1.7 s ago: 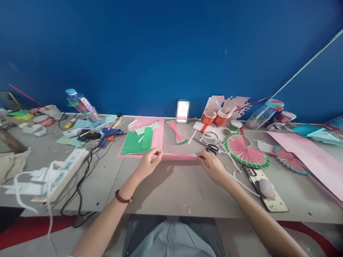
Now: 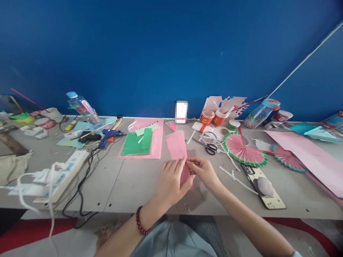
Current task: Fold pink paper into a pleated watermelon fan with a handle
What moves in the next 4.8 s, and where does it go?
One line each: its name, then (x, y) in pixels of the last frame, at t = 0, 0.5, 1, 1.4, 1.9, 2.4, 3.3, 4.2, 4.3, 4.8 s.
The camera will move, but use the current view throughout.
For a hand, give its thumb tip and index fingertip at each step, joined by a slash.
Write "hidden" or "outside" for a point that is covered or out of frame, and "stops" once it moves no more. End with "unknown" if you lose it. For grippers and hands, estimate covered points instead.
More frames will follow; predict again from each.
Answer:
pink paper with green edges: (179, 154) (189, 156) (186, 160) (181, 149) (181, 152) stops
left hand: (190, 175)/(188, 159) (168, 168)/(182, 161) (164, 167)/(177, 162) (162, 153)/(166, 155) (171, 163)/(170, 157) (164, 156)/(165, 157) (164, 156)/(165, 159) (175, 160)/(180, 156) (179, 160)/(182, 156) (171, 158)/(174, 156)
right hand: (187, 162)/(185, 162) (198, 159)/(196, 154) (201, 157)/(197, 158) (204, 154)/(196, 151) (200, 156)/(198, 155) (200, 157)/(197, 155) (202, 154)/(199, 157) stops

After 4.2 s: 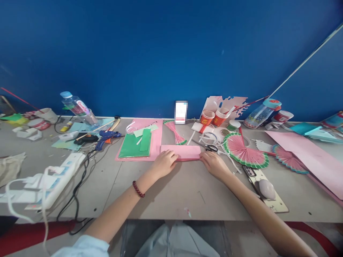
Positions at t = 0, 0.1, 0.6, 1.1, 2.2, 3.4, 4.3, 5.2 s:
left hand: (175, 161)/(180, 158) (179, 162)/(182, 157) (171, 160)/(174, 158) (163, 154)/(166, 155) (161, 155)/(164, 158) stops

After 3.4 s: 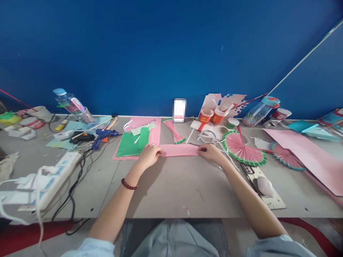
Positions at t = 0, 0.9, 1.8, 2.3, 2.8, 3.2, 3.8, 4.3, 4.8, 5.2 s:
left hand: (160, 154)/(163, 156) (159, 154)/(162, 156) (160, 155)/(163, 156) (160, 155)/(163, 157) (161, 164)/(164, 161) (167, 168)/(169, 156) (170, 169)/(173, 156) (174, 171)/(175, 156) (176, 170)/(177, 156) (176, 170)/(179, 157)
right hand: (199, 152)/(198, 153) (200, 153)/(199, 154) (201, 154)/(199, 155) (200, 154)/(199, 156) (203, 162)/(198, 160) (201, 163)/(195, 158) (195, 166)/(190, 156) (193, 168)/(189, 156) (190, 167)/(187, 156) (189, 168)/(184, 156)

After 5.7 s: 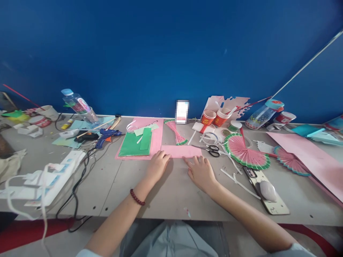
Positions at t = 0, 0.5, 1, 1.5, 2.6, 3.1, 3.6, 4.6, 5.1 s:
pink paper with green edges: (181, 151) (181, 152) (181, 145) (182, 142) (182, 152) stops
left hand: (169, 159)/(172, 156) (167, 158)/(169, 160) (165, 156)/(167, 148) (180, 168)/(182, 163) (168, 158)/(173, 158) (167, 159)/(170, 159) (166, 156)/(169, 158) (182, 156)/(183, 157) (180, 155)/(178, 158)
right hand: (190, 169)/(185, 157) (189, 159)/(191, 156) (188, 151)/(185, 155) (187, 149)/(187, 150) (206, 156)/(201, 151) (206, 158)/(202, 158) (204, 156)/(201, 156) (203, 153)/(200, 154) (203, 154)/(200, 155)

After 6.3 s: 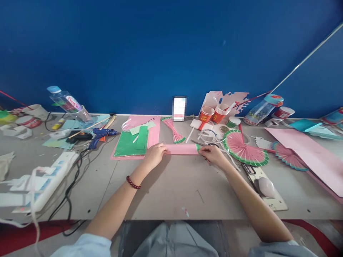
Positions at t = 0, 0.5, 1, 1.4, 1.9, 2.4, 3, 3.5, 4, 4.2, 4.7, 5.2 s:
left hand: (165, 150)/(169, 152) (165, 150)/(168, 152) (165, 150)/(168, 153) (165, 151)/(169, 153) (161, 151)/(165, 153) (160, 151)/(163, 154) (160, 151)/(163, 154) (161, 152)/(162, 156) (159, 153)/(163, 157) (160, 157)/(163, 159) (166, 166)/(169, 154) (166, 167)/(169, 155)

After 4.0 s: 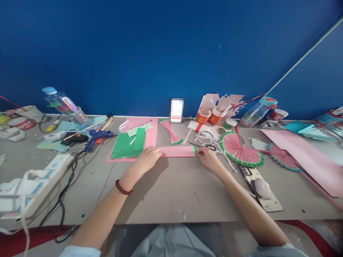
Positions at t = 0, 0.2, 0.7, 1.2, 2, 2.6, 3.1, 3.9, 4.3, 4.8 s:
left hand: (156, 155)/(160, 159) (157, 159)/(160, 161) (164, 168)/(166, 156) (164, 169)/(166, 157) (168, 170)/(171, 157) (173, 173)/(174, 158) (176, 174)/(175, 157) (177, 173)/(176, 156) (168, 162)/(170, 157) (164, 158)/(166, 160)
right hand: (200, 155)/(197, 156) (200, 154)/(196, 156) (197, 158)/(194, 160) (199, 157)/(195, 159) (198, 161)/(195, 160) (190, 167)/(187, 156) (187, 169)/(182, 157) (188, 168)/(185, 156) (192, 164)/(187, 156) (190, 157)/(189, 157)

